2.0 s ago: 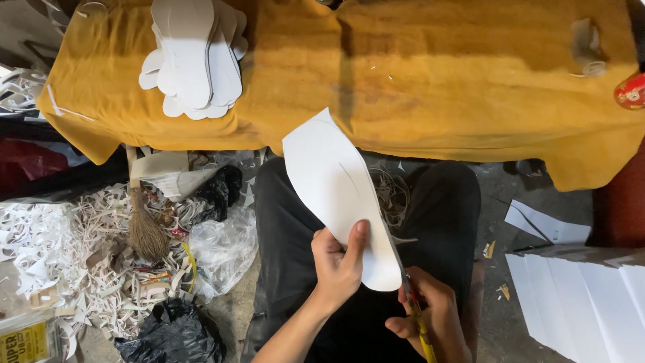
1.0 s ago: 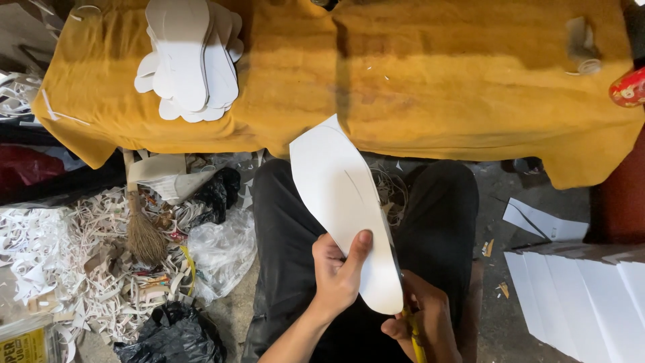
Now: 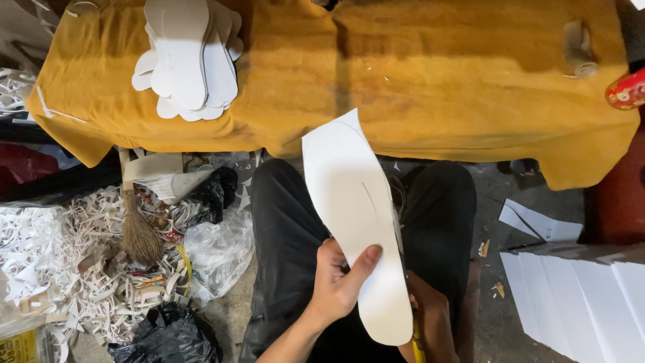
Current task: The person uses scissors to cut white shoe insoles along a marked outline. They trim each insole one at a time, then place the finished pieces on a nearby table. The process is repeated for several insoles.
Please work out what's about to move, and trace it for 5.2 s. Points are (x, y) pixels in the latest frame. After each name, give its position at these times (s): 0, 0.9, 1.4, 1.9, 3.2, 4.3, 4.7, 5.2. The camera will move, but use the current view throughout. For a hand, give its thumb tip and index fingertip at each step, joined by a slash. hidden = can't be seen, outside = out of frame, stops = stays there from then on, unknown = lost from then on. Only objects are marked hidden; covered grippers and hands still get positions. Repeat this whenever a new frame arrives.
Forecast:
white shoe insole: (358, 218) (361, 229) (363, 234) (364, 245) (363, 257) (361, 263) (363, 277) (360, 291)
left hand: (375, 247)/(377, 268) (376, 231)/(375, 241) (369, 221)/(359, 245) (371, 230)/(362, 246) (367, 239)/(343, 273) (365, 233)/(341, 264) (373, 244)/(346, 272) (378, 249)/(354, 274)
right hand: (385, 279)/(374, 303) (402, 290)/(389, 297) (406, 293)/(394, 300) (405, 293)/(408, 311) (388, 311)/(395, 301) (386, 316)/(398, 298) (392, 316)/(404, 290) (396, 320)/(402, 280)

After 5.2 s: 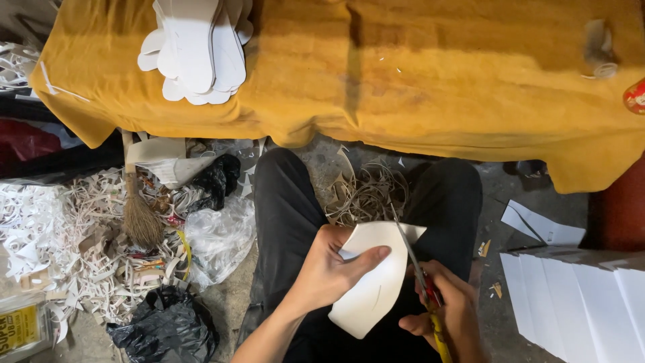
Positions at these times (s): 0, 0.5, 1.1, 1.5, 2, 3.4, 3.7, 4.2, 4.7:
white shoe insole: (370, 288) (358, 286) (343, 290) (329, 294) (328, 275) (315, 235) (308, 232) (312, 218) (320, 207)
scissors with red and yellow handles: (424, 286) (426, 285) (428, 283) (432, 280) (416, 271) (417, 278) (416, 279) (425, 286) (427, 283)
left hand: (389, 247)/(363, 271) (386, 244)/(343, 268) (384, 255)/(336, 261) (378, 260)/(328, 259) (331, 322)/(354, 288) (385, 234)/(391, 263) (383, 232)/(386, 262) (386, 239)/(381, 268) (388, 239)/(380, 262)
right hand: (402, 318)/(409, 278) (399, 320)/(414, 281) (399, 326)/(418, 270) (401, 320)/(423, 270) (389, 302)/(400, 269) (389, 309)/(406, 273) (389, 312)/(403, 271) (394, 313)/(414, 280) (398, 314)/(415, 276)

